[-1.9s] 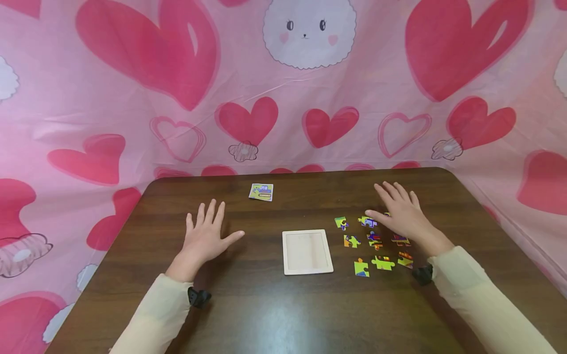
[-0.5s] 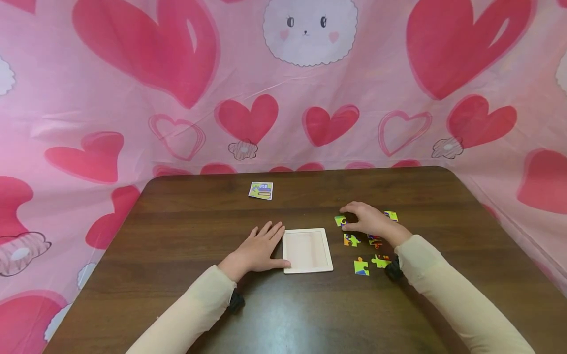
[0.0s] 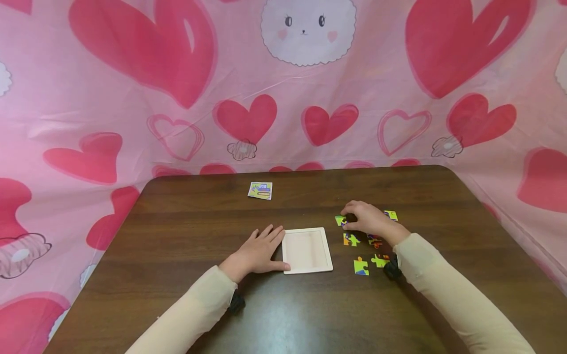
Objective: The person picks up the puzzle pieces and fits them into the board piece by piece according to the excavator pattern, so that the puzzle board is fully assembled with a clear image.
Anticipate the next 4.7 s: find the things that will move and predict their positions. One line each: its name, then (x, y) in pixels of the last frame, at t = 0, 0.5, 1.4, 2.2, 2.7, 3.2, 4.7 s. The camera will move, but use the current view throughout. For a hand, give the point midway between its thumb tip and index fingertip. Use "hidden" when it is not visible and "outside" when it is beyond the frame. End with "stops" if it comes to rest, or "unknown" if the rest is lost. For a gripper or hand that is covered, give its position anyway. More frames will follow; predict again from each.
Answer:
green corner puzzle piece with excavator arm joint: (341, 220) (342, 219) (310, 227) (291, 239) stops
right hand: (343, 224) (344, 223) (310, 232) (290, 244) (289, 246) (288, 246) (354, 210)

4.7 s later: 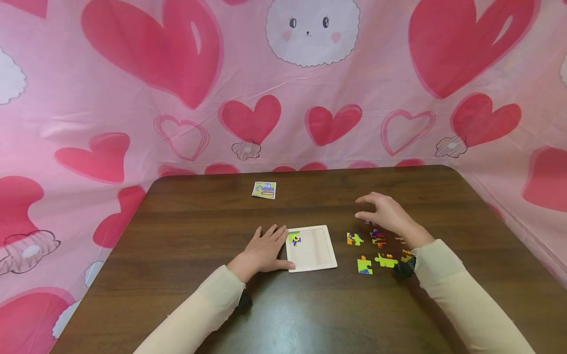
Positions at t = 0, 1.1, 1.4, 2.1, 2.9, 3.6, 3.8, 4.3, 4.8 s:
green and blue puzzle piece with cab window: (369, 222) (369, 219) (369, 219) (362, 214) (321, 227) (306, 236) stops
right hand: (358, 210) (375, 224) (375, 224) (368, 219) (324, 233) (307, 241) stops

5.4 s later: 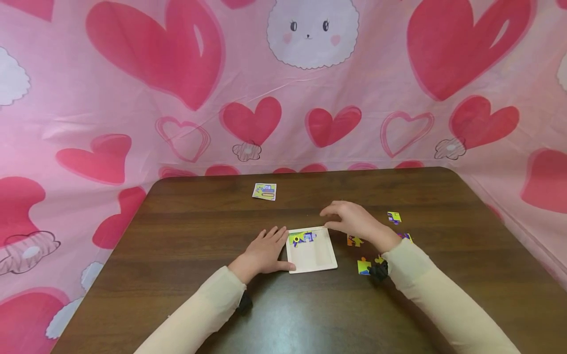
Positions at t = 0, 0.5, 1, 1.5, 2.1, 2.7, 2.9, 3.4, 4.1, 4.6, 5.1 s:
green corner puzzle piece with cab rear: (394, 217) (394, 217) (394, 217) (394, 217) (395, 217) (384, 210) (377, 209) (361, 208) (332, 225) (321, 235) (318, 237)
right hand: (324, 224) (361, 207) (387, 207) (396, 217) (398, 220) (388, 213) (382, 212) (365, 212) (334, 230) (319, 240) (317, 243)

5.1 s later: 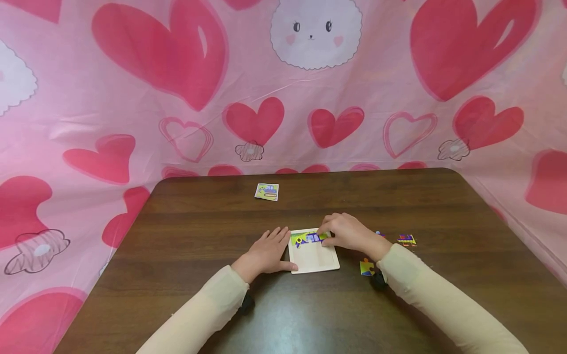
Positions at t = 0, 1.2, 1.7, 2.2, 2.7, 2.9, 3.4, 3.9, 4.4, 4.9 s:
green puzzle piece with orange bucket: (357, 242) (357, 242) (357, 242) (357, 240) (357, 241) (357, 241) (355, 237) (341, 234) (320, 238) (303, 251)
right hand: (319, 243) (323, 238) (343, 236) (358, 244) (362, 248) (363, 247) (360, 243) (346, 241) (325, 243) (309, 253)

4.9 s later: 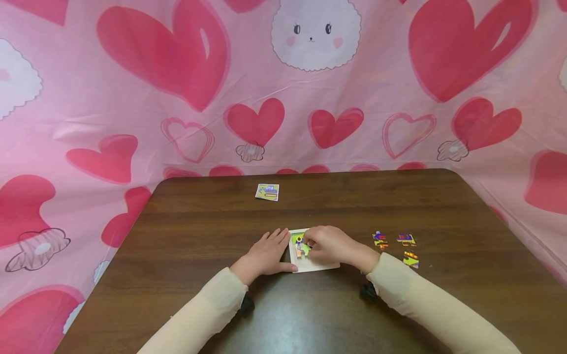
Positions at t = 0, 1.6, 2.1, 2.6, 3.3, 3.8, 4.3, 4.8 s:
right hand: (309, 252) (300, 255) (300, 254) (307, 246) (353, 227) (379, 235) (385, 245) (386, 246)

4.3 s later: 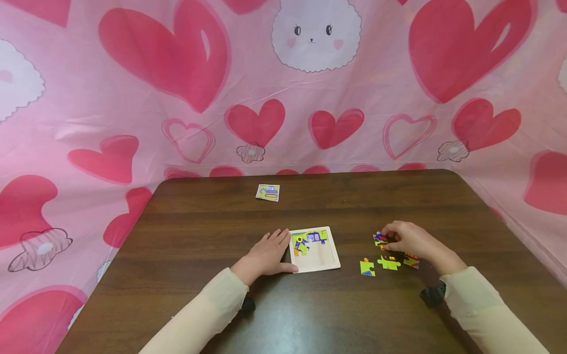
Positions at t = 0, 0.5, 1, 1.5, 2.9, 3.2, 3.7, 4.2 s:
purple, red and orange puzzle piece: (380, 240) (380, 240) (379, 236) (364, 233) (313, 247) stops
right hand: (385, 246) (386, 246) (386, 242) (370, 239) (315, 253) stops

